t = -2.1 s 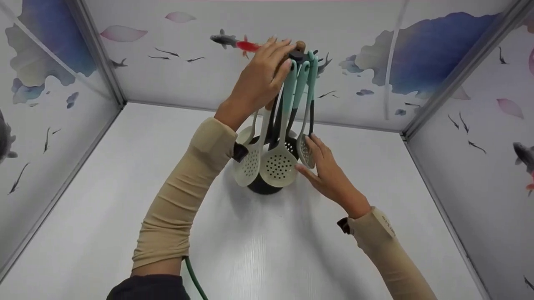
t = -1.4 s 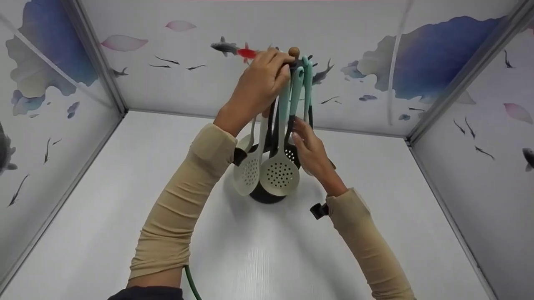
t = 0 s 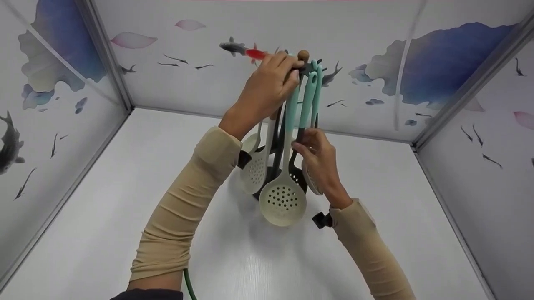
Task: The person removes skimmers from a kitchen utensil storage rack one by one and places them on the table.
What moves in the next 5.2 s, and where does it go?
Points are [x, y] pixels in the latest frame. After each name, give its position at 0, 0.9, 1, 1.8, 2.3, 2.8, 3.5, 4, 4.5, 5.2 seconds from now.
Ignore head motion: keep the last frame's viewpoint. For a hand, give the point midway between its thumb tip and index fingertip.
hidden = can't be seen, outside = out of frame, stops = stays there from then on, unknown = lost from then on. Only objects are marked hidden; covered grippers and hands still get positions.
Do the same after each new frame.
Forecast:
black skimmer with teal handle: [300, 133] [318, 142] [320, 146] [337, 177] [335, 187] [328, 193] [323, 196] [324, 197] [324, 202] [324, 202]
right hand: [300, 141] [315, 149] [318, 153] [339, 173] [338, 177] [333, 187] [322, 203] [324, 200] [323, 161] [300, 139]

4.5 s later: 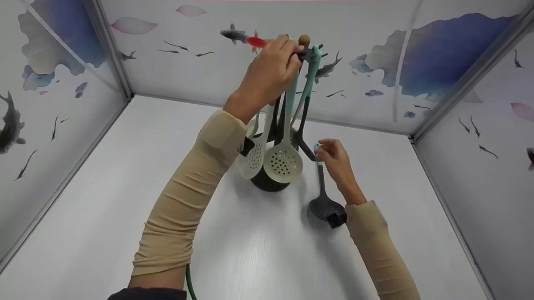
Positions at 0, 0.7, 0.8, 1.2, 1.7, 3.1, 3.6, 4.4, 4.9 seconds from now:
beige skimmer with teal handle: [297, 113] [297, 113] [297, 113] [300, 127] [312, 134] [358, 168] [351, 182] [346, 187] [346, 189]
right hand: [321, 147] [299, 124] [300, 125] [301, 135] [314, 137] [361, 169] [352, 186] [347, 186] [346, 151]

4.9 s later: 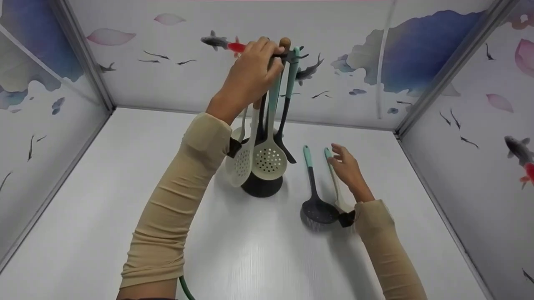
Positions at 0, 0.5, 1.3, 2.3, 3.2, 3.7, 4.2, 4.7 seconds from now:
black skimmer with teal handle: [285, 112] [285, 112] [294, 120] [316, 117] [370, 162] [370, 183] [360, 190] [362, 193]
right hand: [334, 151] [301, 129] [296, 133] [317, 127] [371, 169] [371, 192] [363, 194] [347, 173]

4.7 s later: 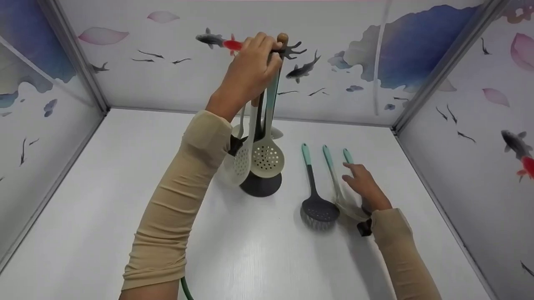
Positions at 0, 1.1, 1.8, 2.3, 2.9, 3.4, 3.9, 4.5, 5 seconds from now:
beige skimmer with teal handle: [269, 124] [270, 136] [284, 140] [327, 148] [384, 165] [398, 187] [395, 193] [399, 205] [407, 221]
right hand: [346, 170] [275, 149] [288, 152] [328, 160] [383, 172] [395, 195] [395, 199] unknown

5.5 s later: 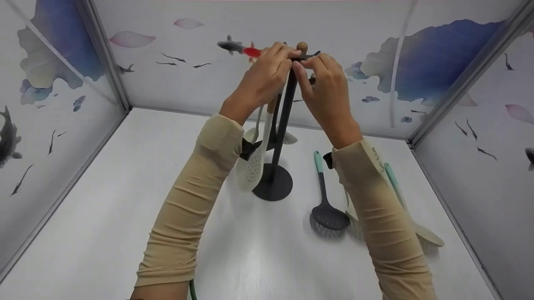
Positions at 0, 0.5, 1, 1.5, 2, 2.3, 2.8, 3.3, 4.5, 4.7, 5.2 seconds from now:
white skimmer with wooden handle: [267, 131] [267, 131] [280, 127] [286, 130] [283, 133] [278, 134] [248, 142] [233, 158] [236, 179] [239, 189] [239, 189]
beige skimmer with teal handle: [259, 119] [259, 119] [259, 119] [259, 119] [259, 119] [259, 119] [259, 119] [259, 119] [259, 119] [259, 119] [274, 110]
left hand: [299, 59] [272, 100] [280, 130] [285, 138] [284, 140] [279, 139] [250, 147] [234, 158] [240, 170] [247, 144] [276, 112]
right hand: [301, 68] [310, 68] [310, 67] [315, 69] stops

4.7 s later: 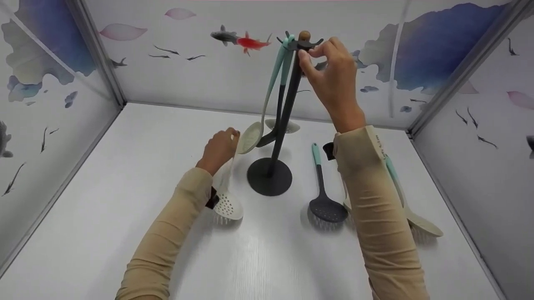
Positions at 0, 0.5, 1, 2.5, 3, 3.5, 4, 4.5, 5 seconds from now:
beige skimmer with teal handle: [266, 103] [268, 102] [265, 109] [203, 140] [191, 159] [190, 165] [189, 170] [189, 160] [189, 160]
left hand: [243, 137] [271, 104] [272, 109] [211, 129] [200, 147] [199, 157] [196, 167] [206, 159] [263, 112]

